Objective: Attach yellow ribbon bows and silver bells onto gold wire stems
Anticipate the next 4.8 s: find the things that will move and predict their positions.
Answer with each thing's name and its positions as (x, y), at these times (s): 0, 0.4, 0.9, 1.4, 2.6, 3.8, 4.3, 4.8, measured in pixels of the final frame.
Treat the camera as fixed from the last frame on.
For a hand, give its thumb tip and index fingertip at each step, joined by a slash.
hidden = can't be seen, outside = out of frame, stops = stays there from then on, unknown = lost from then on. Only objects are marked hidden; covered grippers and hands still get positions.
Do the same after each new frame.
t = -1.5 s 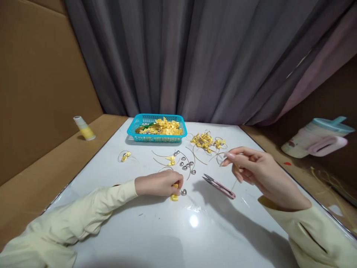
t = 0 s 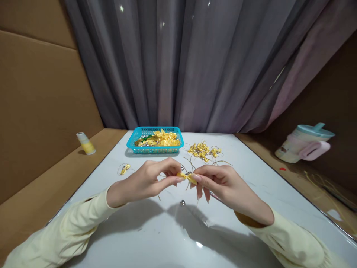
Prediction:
yellow ribbon bow: (187, 178) (186, 185) (183, 189) (185, 171) (178, 186) (182, 181) (182, 178) (183, 177)
left hand: (181, 180)/(179, 178) (181, 190)/(177, 191) (183, 180)/(180, 183) (178, 171)/(180, 177) (180, 184)/(188, 171) (183, 181)/(184, 193) (183, 178)/(181, 185) (182, 178)/(182, 185)
right hand: (193, 176)/(191, 186) (191, 181)/(190, 193) (187, 182)/(190, 198) (193, 177)/(192, 184) (186, 185)/(183, 192) (186, 185)/(191, 194) (200, 176)/(191, 165) (193, 185)/(194, 198)

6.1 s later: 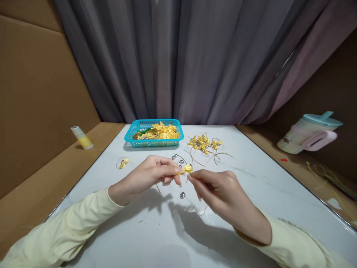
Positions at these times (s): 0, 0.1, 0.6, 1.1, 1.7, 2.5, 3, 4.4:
yellow ribbon bow: (186, 170) (185, 169) (181, 169) (182, 165) (183, 164) (192, 191) (181, 189) (183, 183)
gold wire stem: (188, 179) (187, 179) (185, 179) (189, 174) (189, 174) (190, 204) (176, 211) (175, 205)
left hand: (184, 169)/(180, 179) (183, 168)/(180, 179) (180, 169)/(177, 180) (180, 164)/(178, 177) (182, 167)/(180, 178) (188, 188)/(189, 193) (188, 191)/(187, 193) (186, 183)/(184, 196)
right hand: (191, 179)/(194, 193) (191, 179)/(191, 191) (188, 178)/(187, 188) (192, 183)/(203, 197) (192, 182)/(199, 196) (187, 175)/(188, 165) (185, 180)/(187, 172) (184, 173)/(182, 187)

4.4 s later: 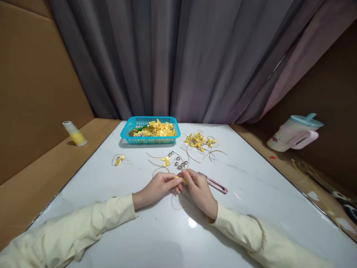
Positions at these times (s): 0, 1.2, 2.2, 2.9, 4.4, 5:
yellow ribbon bow: (180, 179) (182, 181) (184, 184) (183, 187) (181, 191) (179, 192)
gold wire stem: (172, 200) (172, 202) (196, 175) (185, 179) (185, 196) hidden
pink thread snips: (214, 184) (214, 184) (214, 184) (214, 184) (215, 176) (192, 185)
left hand: (183, 179)/(181, 192) (183, 180)/(183, 193) (185, 187)/(189, 189) (176, 183)/(182, 186) (183, 182)/(183, 189) (182, 181)/(182, 187)
right hand: (181, 169)/(179, 183) (179, 171)/(186, 186) (203, 149)/(199, 155) (193, 168)/(194, 170) (220, 178)/(223, 185) (190, 190)/(194, 189)

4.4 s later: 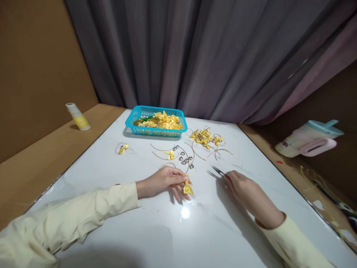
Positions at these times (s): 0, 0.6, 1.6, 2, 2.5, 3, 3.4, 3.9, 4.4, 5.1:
pink thread snips: (222, 175) (202, 183) (199, 188) (198, 187) (195, 187) (193, 186) (193, 186) (193, 186) (195, 185) (213, 164)
left hand: (191, 179)/(189, 185) (190, 177)/(188, 183) (190, 178)/(187, 184) (189, 178)/(188, 180) (188, 178)/(190, 173) (186, 179)/(189, 172) (186, 178)/(188, 172) (185, 178)/(188, 171) (187, 177)/(189, 172) (190, 178)/(189, 177)
right hand: (227, 178)/(229, 184) (198, 187)/(200, 186) (196, 191)/(199, 196) (194, 189)/(198, 195) (193, 190)/(195, 195) (192, 188)/(194, 194) (191, 189)/(193, 194) (191, 189)/(195, 197) (194, 188)/(198, 195) (209, 167)/(213, 169)

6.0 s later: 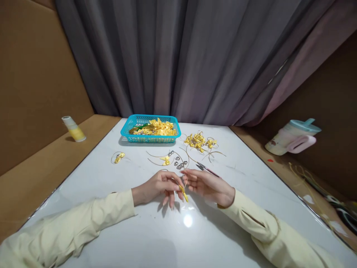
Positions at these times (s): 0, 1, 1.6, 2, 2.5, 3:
yellow ribbon bow: (184, 194) (194, 225) (193, 224) (192, 222) (190, 209) (191, 219)
gold wire stem: (185, 186) (201, 213) (197, 214) (197, 213) (187, 199) (182, 196)
small silver bell: (176, 191) (176, 191) (176, 191) (176, 191) (176, 191) (170, 187)
left hand: (181, 189)/(182, 189) (184, 233)/(189, 237) (185, 233)/(188, 232) (184, 231)/(188, 229) (177, 218)/(186, 219) (182, 230)/(184, 229)
right hand: (185, 170)/(182, 173) (192, 181)/(192, 184) (194, 187)/(190, 195) (187, 188)/(188, 196) (190, 190)/(191, 198) (177, 184)/(173, 190)

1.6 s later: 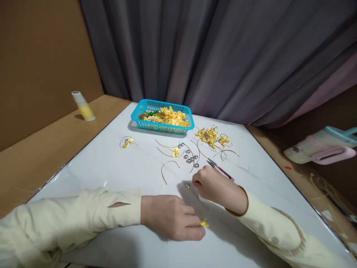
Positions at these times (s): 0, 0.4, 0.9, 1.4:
yellow ribbon bow: (204, 223) (203, 221) (200, 207) (201, 217)
gold wire stem: (208, 213) (209, 212) (197, 196) (193, 192)
small silver bell: (187, 185) (187, 185) (187, 185) (179, 180)
left hand: (194, 231)/(197, 230) (194, 229)/(197, 227) (186, 214)/(194, 216) (191, 227)/(192, 226)
right hand: (206, 185)/(200, 191) (198, 184)/(199, 193) (201, 186)/(202, 195) (188, 179)/(183, 185)

